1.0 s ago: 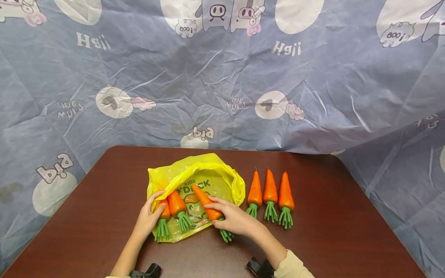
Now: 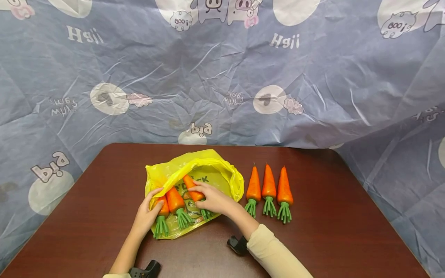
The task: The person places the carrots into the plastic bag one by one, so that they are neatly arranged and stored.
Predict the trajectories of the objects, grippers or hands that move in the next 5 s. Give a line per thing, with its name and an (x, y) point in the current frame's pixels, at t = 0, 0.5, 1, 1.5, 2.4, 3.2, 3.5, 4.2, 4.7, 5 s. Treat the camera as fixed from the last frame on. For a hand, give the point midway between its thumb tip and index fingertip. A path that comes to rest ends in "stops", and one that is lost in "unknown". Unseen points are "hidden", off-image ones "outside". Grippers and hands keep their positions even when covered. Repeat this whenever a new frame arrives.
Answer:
orange toy carrot: (196, 194) (189, 192) stops
right hand: (196, 196) (188, 193) (185, 193) (185, 194) (187, 189) unknown

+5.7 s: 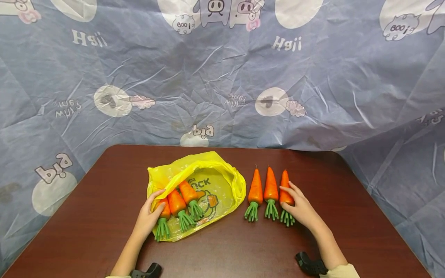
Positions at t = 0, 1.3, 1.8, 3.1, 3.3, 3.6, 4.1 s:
orange toy carrot: (286, 195) (287, 191) (278, 193) (243, 211) (242, 211) (237, 213) (219, 206)
right hand: (286, 195) (287, 192) (278, 195) (244, 216) (243, 216) (237, 217) (221, 210)

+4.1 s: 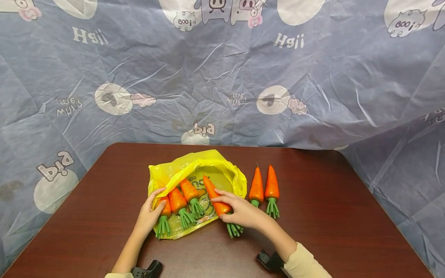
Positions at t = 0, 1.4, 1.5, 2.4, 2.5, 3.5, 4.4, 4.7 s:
orange toy carrot: (220, 205) (204, 189) stops
right hand: (222, 209) (204, 191) (203, 190) (202, 187) (204, 187) (227, 183) (265, 186) (271, 188)

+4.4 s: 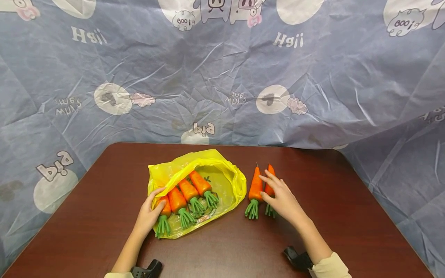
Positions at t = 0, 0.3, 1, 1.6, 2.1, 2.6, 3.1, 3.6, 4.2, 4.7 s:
orange toy carrot: (270, 188) (271, 190) (271, 190) (273, 191) (268, 184) (249, 194) (240, 203) (230, 199) (219, 187) (214, 179)
right hand: (264, 185) (271, 187) (271, 190) (273, 190) (269, 186) (250, 198) (242, 207) (233, 203) (222, 191) (217, 184)

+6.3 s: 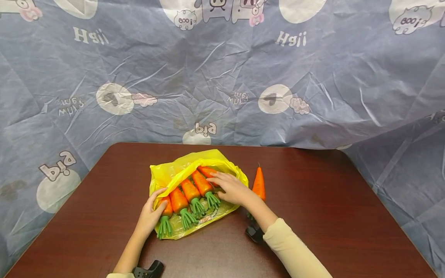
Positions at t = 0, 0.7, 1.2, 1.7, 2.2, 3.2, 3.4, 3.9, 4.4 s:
orange toy carrot: (259, 189) (259, 189) (259, 189) (257, 192) (257, 193) (258, 188) (255, 190) (242, 197) (230, 199)
right hand: (217, 186) (235, 189) (251, 191) (256, 195) (256, 195) (258, 192) (255, 194) (245, 204) (234, 206)

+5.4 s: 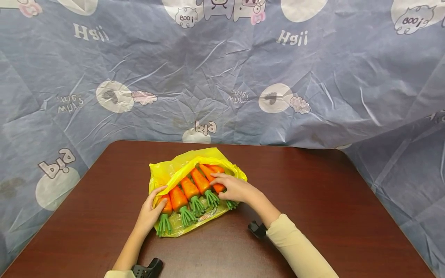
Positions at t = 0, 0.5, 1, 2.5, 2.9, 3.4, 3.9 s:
right hand: (220, 190) (222, 192) (215, 184) (228, 171) (265, 167) (294, 168) (301, 174)

